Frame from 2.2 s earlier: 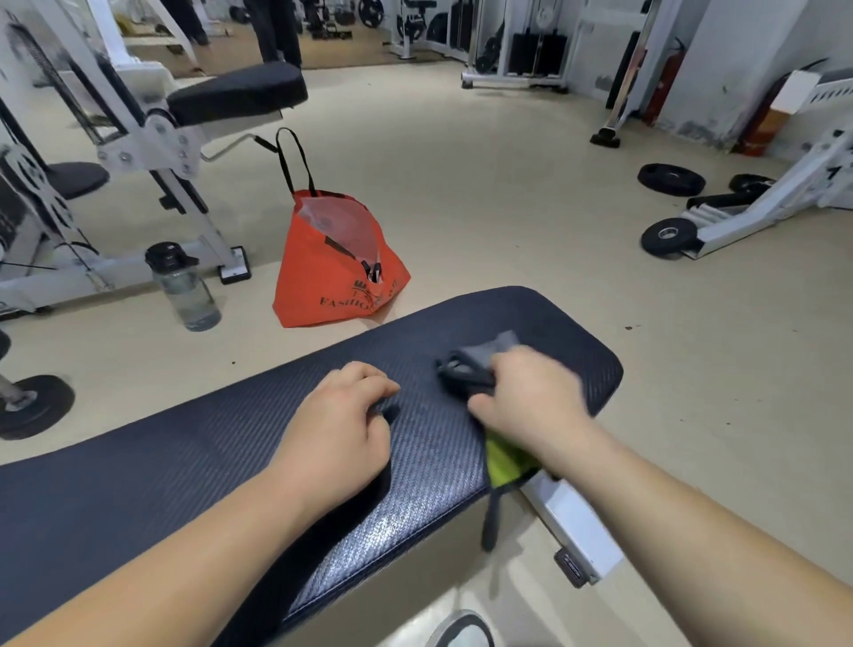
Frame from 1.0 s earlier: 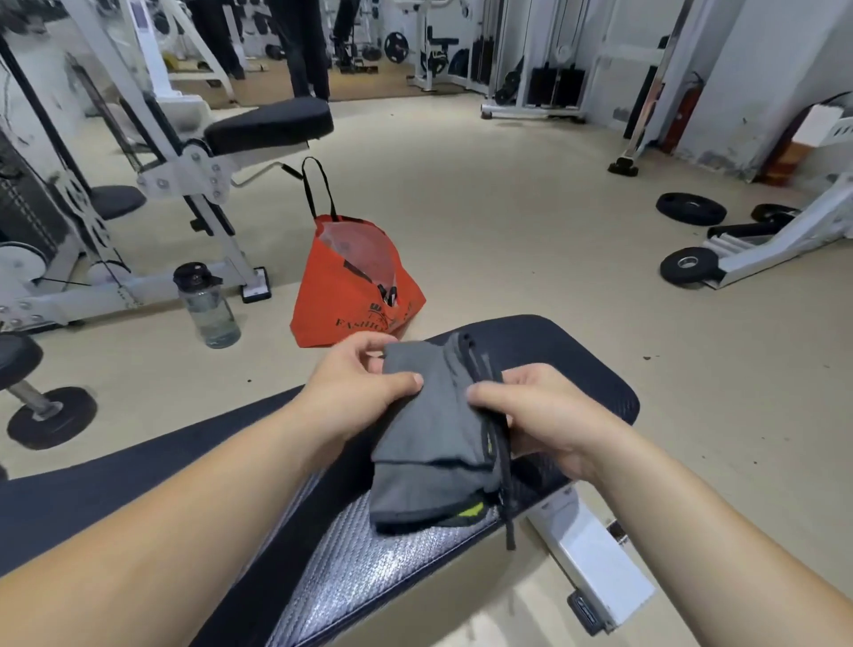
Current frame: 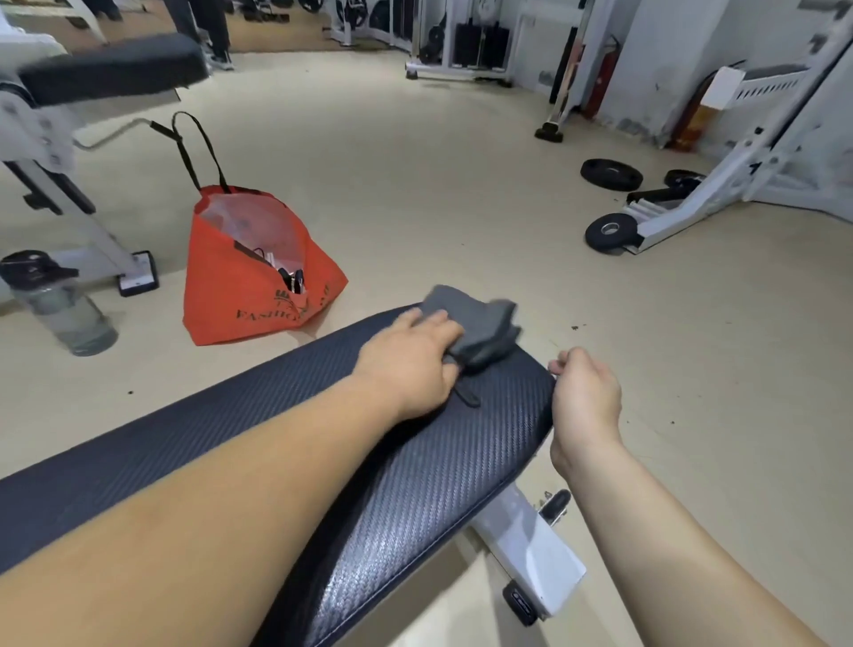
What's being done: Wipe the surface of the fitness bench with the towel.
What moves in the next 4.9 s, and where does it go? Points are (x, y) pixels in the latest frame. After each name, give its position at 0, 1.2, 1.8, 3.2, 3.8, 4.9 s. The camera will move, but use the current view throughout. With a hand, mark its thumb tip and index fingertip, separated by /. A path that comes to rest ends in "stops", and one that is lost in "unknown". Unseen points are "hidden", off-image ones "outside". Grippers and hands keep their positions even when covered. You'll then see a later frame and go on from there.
grey and green towel: (467, 330) (248, 488) outside outside hidden outside
left hand: (456, 365)/(460, 337) (168, 563)/(212, 501) outside/(5, 622) outside unknown
right hand: (571, 363)/(557, 372) (339, 391)/(341, 404) (137, 456)/(143, 421) outside outside outside

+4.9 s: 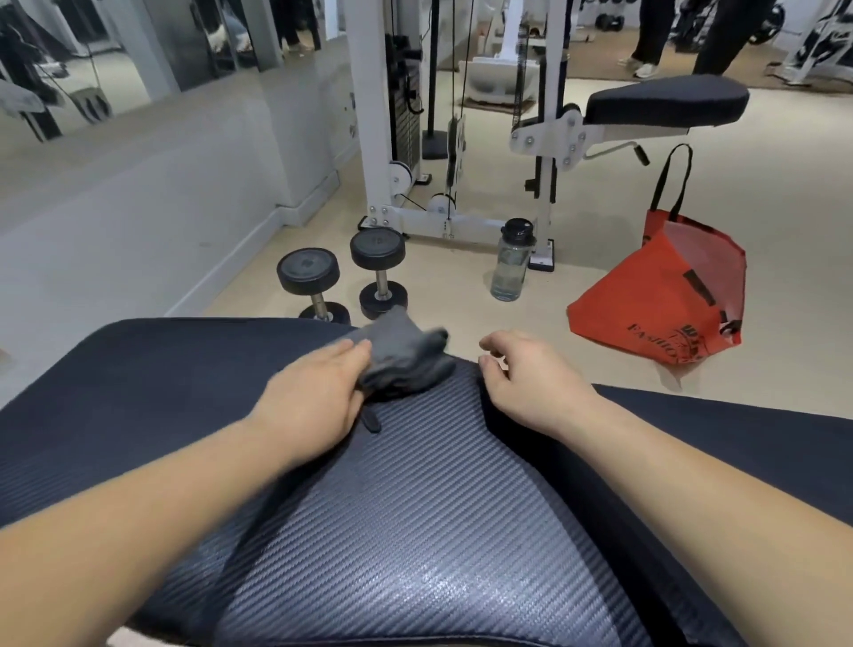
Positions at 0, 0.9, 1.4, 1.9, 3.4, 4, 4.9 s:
grey and green towel: (396, 358) (180, 491) (316, 421) (315, 319) (183, 326) (18, 432) (226, 353)
left hand: (356, 390)/(364, 341) (197, 559)/(195, 534) (272, 457)/(299, 404) (284, 353)/(286, 331) (155, 354)/(163, 326) (23, 493)/(37, 457) (239, 391)/(236, 368)
right hand: (484, 356)/(481, 347) (321, 412)/(331, 405) (381, 357)/(379, 354) (396, 346)/(393, 358) (234, 322)/(241, 327) (167, 378)/(185, 370) (409, 362)/(431, 369)

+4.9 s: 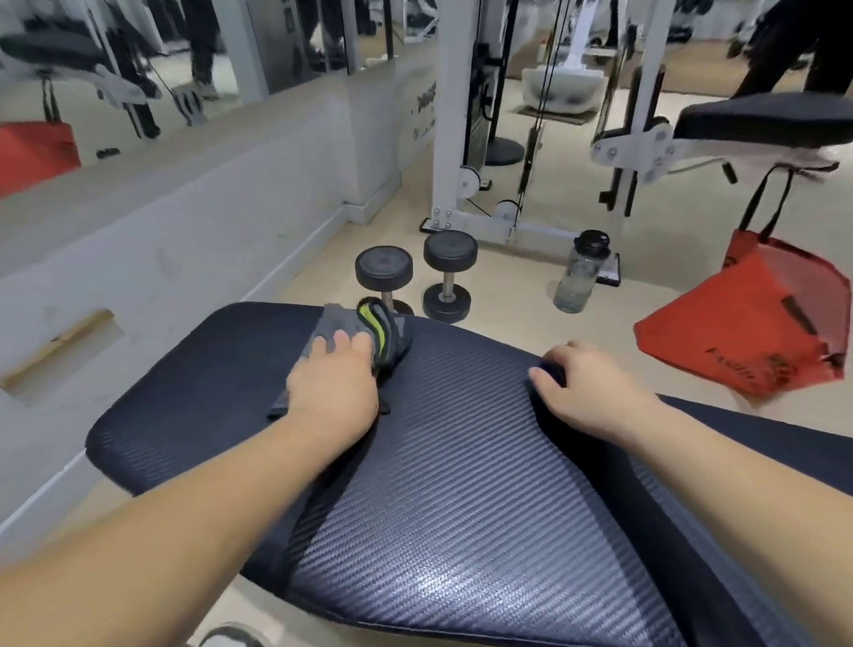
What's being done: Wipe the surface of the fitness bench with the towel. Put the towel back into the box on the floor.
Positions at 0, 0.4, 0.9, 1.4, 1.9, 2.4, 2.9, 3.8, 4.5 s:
grey and green towel: (352, 341) (539, 364) (436, 505) (431, 480) (482, 473) (616, 386) (807, 550) hidden hidden
left hand: (362, 379)/(358, 357) (549, 401)/(551, 359) (387, 574)/(412, 471) (401, 538)/(405, 478) (494, 570)/(489, 506) (630, 425)/(629, 386) (780, 616)/(804, 621) unknown
right hand: (529, 367)/(543, 376) (603, 372)/(596, 375) (507, 429)/(517, 432) (526, 474)/(531, 474) (597, 455)/(593, 469) (724, 370)/(705, 379) outside unknown

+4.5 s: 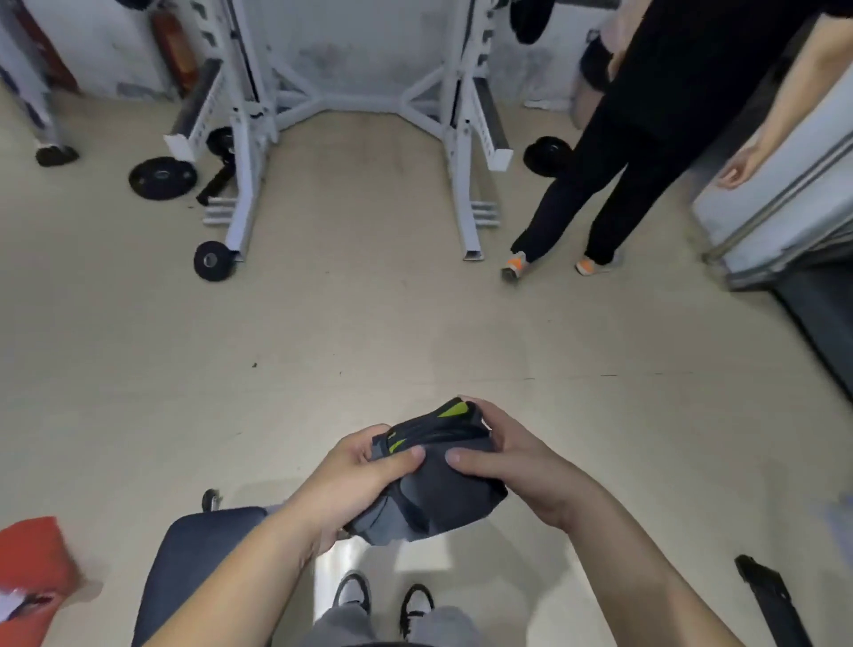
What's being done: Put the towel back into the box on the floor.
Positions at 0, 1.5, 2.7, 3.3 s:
grey and green towel: (429, 475) outside outside outside
left hand: (419, 453)/(417, 450) outside outside outside
right hand: (447, 453)/(445, 413) outside outside outside

